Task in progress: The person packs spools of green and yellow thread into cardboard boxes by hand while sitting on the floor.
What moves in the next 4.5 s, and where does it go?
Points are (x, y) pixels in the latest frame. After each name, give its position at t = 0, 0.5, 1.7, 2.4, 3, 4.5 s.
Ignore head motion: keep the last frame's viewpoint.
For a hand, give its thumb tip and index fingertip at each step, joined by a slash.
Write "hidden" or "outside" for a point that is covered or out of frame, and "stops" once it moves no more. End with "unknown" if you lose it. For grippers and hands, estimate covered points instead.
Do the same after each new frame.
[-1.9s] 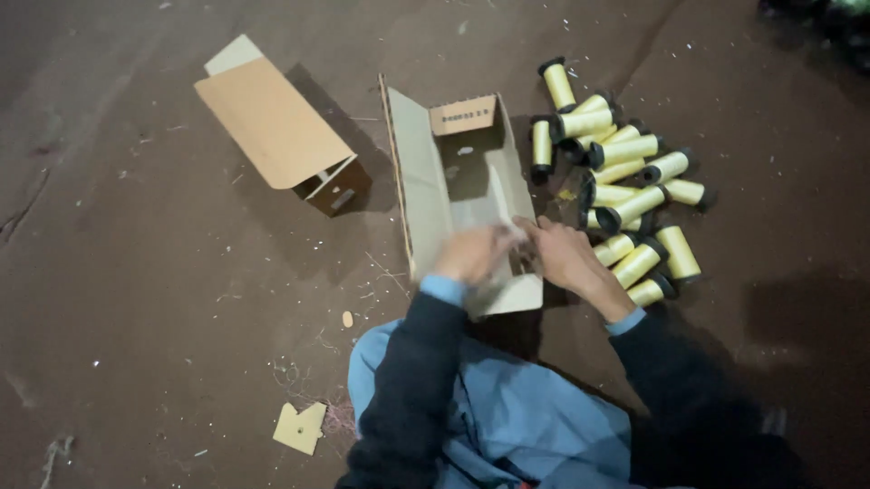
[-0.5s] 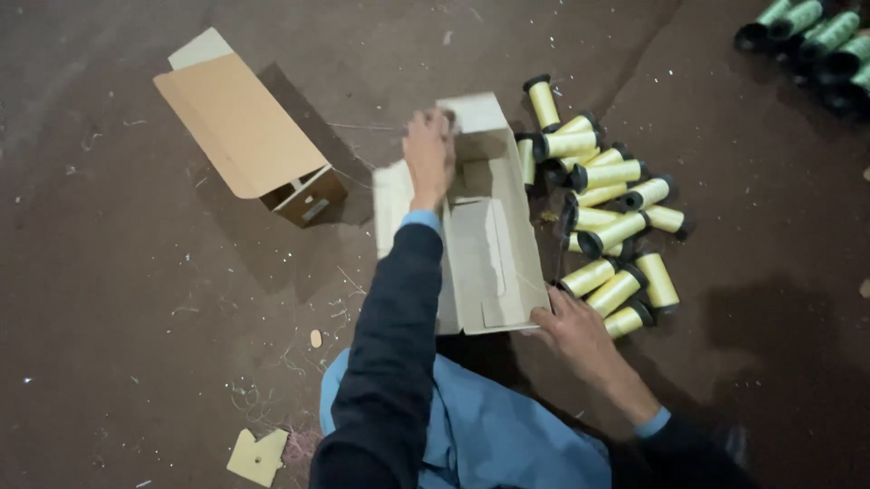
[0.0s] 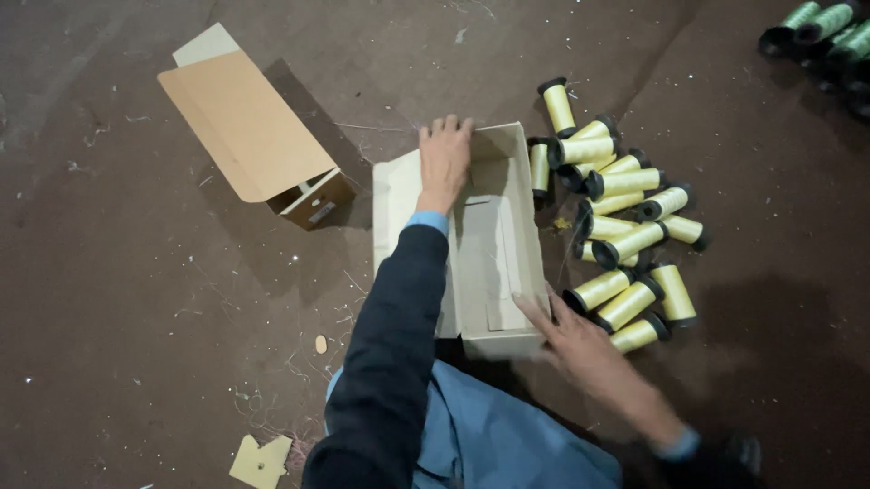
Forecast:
yellow thread spool: (587, 149) (587, 149) (604, 156) (553, 177) (567, 167) (495, 150)
left hand: (458, 137)/(468, 128) (543, 238)/(529, 224) (611, 206)/(607, 161) (495, 191)/(513, 227) (532, 212)/(527, 212) (497, 169)/(486, 145)
right hand: (535, 355)/(518, 298) (559, 220)/(559, 213) (593, 181)/(602, 137) (525, 180)/(543, 174) (552, 137)/(538, 140) (561, 191)/(557, 165)

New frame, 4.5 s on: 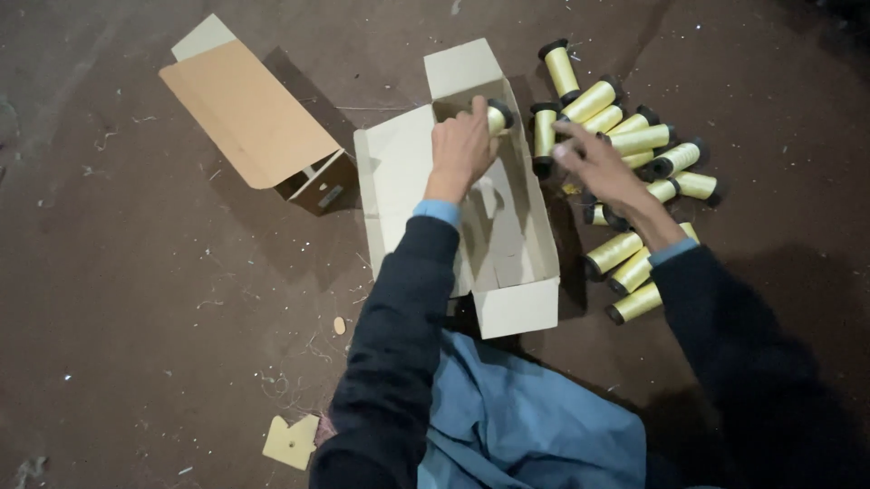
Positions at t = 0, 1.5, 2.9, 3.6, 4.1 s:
yellow thread spool: (545, 136) (540, 129) (442, 93) (476, 119) (488, 141)
left hand: (493, 139)/(480, 116) (562, 134)/(563, 131) (459, 110)/(437, 95) (491, 115)/(455, 110) (486, 131)/(470, 148)
right hand: (558, 155)/(552, 129) (577, 179)/(591, 190) (508, 167)/(502, 122) (622, 142)/(623, 149) (526, 175)/(552, 196)

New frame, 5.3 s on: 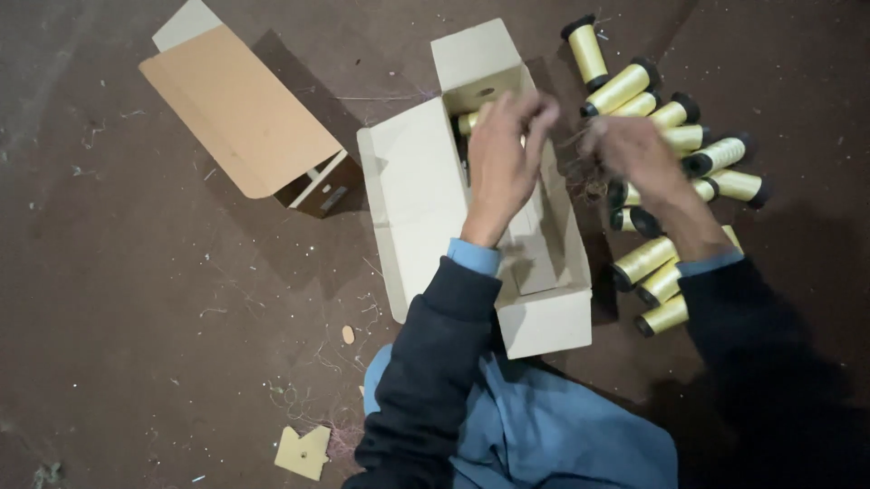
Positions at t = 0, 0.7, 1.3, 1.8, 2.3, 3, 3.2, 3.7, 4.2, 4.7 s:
yellow thread spool: (587, 53) (587, 53) (572, 66) (555, 80) (503, 123) (508, 170) (503, 166) stops
left hand: (554, 111)/(553, 117) (588, 131)/(588, 141) (588, 59)/outside (586, 76)/(592, 56) (528, 128)/(506, 116) (500, 165)/(494, 183) (500, 161)/(504, 175) (516, 151)/(507, 154) (610, 210)/(621, 204) (605, 199)/(640, 160)
right hand: (597, 129)/(584, 153) (654, 73)/(641, 67) (611, 70)/(621, 56) (591, 145)/(585, 151) (586, 187)/(577, 151) (604, 147)/(601, 143) (632, 115)/(625, 102) (620, 61)/(597, 72) (672, 123)/(637, 80) (619, 92)/(595, 73)

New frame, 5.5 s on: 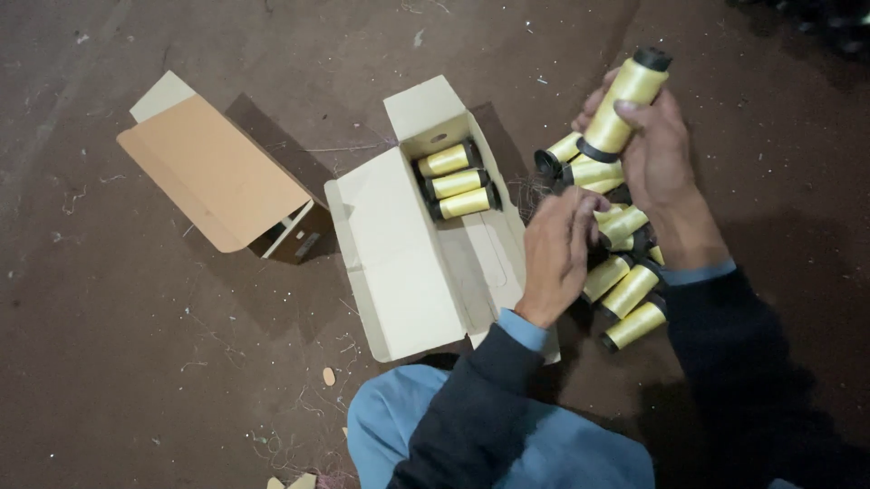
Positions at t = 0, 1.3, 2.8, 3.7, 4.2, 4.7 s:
yellow thread spool: (624, 105) (536, 186) (458, 223) (466, 219) stops
yellow thread spool: (563, 151) hidden (555, 153) (541, 147) (562, 173) (507, 226)
left hand: (588, 201)/(605, 217) (543, 231)/(511, 192) (481, 212)/(496, 189) (563, 206)/(579, 202) (561, 181)/(514, 160) (506, 200)/(492, 198)
right hand: (615, 107)/(607, 83) (529, 178)/(536, 147) (566, 146)/(541, 145) (523, 151)/(513, 136) (545, 167)/(541, 155) (579, 176)/(576, 194)

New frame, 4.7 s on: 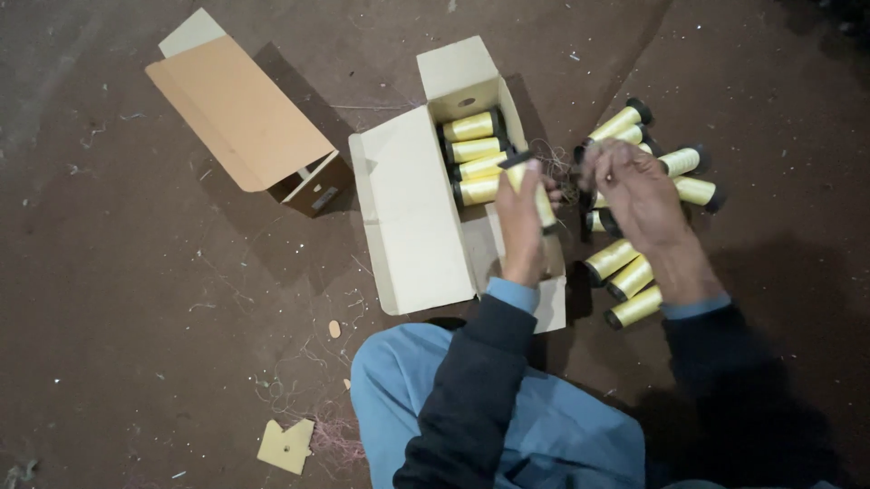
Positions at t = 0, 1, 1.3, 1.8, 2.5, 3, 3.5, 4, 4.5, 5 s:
yellow thread spool: (530, 194) (528, 196) (477, 180) (493, 206) stops
yellow thread spool: (640, 204) (640, 204) (640, 204) (640, 204) (642, 201) (626, 176) (529, 213) (508, 207) (503, 214) (496, 230)
left hand: (533, 165)/(517, 166) (552, 188)/(509, 168) (497, 177)/(465, 163) (491, 214)/(500, 195) (643, 198)/(641, 187) (626, 196)/(625, 176) (538, 206)/(540, 202) (528, 212)/(498, 186) (507, 231)/(505, 205) (493, 237)/(505, 219)
right hand: (614, 142)/(608, 160) (555, 184)/(587, 214) (600, 170)/(603, 170) (562, 223)/(551, 212) (590, 294)/(602, 296) (651, 184)/(639, 177) (638, 174)/(616, 195) (535, 206)/(537, 215) (573, 187)/(580, 203) (553, 220)/(552, 221)

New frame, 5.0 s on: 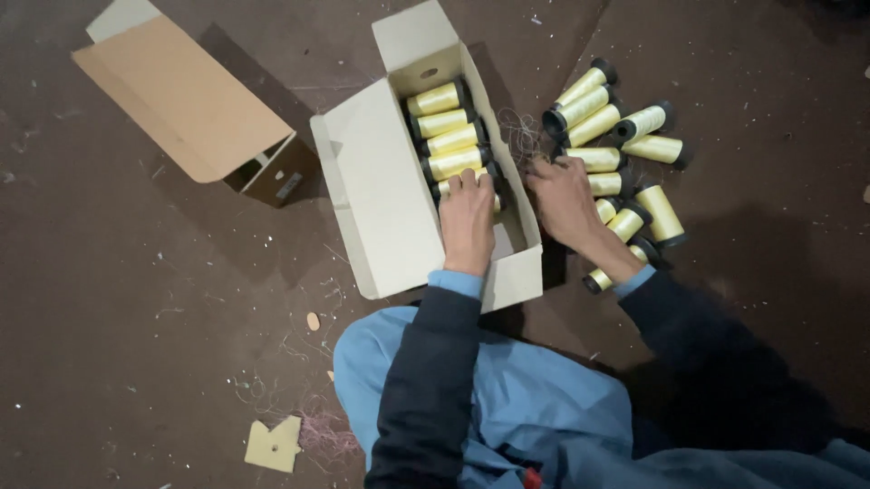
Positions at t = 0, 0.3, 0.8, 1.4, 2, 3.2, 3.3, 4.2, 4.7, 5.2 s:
yellow thread spool: (643, 122) (643, 122) (643, 122) (650, 114) (634, 82) (441, 155) (457, 162) (452, 157) (455, 152) (486, 187)
left hand: (472, 212)/(483, 193) (583, 164)/(592, 138) (560, 193)/(569, 178) (647, 118)/(650, 104) (635, 88)/(644, 75) (467, 142)/(458, 136) (486, 150)/(469, 144) (488, 158)/(449, 139) (483, 133)/(469, 135) (516, 197)/(487, 178)
right hand: (531, 191)/(531, 192) (555, 187)/(551, 178) (552, 219)/(549, 216) (625, 184)/(636, 175) (630, 143)/(642, 165) (508, 197)/(521, 213) (523, 170)/(518, 175) (547, 222)/(556, 231) (472, 212)/(453, 180) (530, 136)/(531, 138)

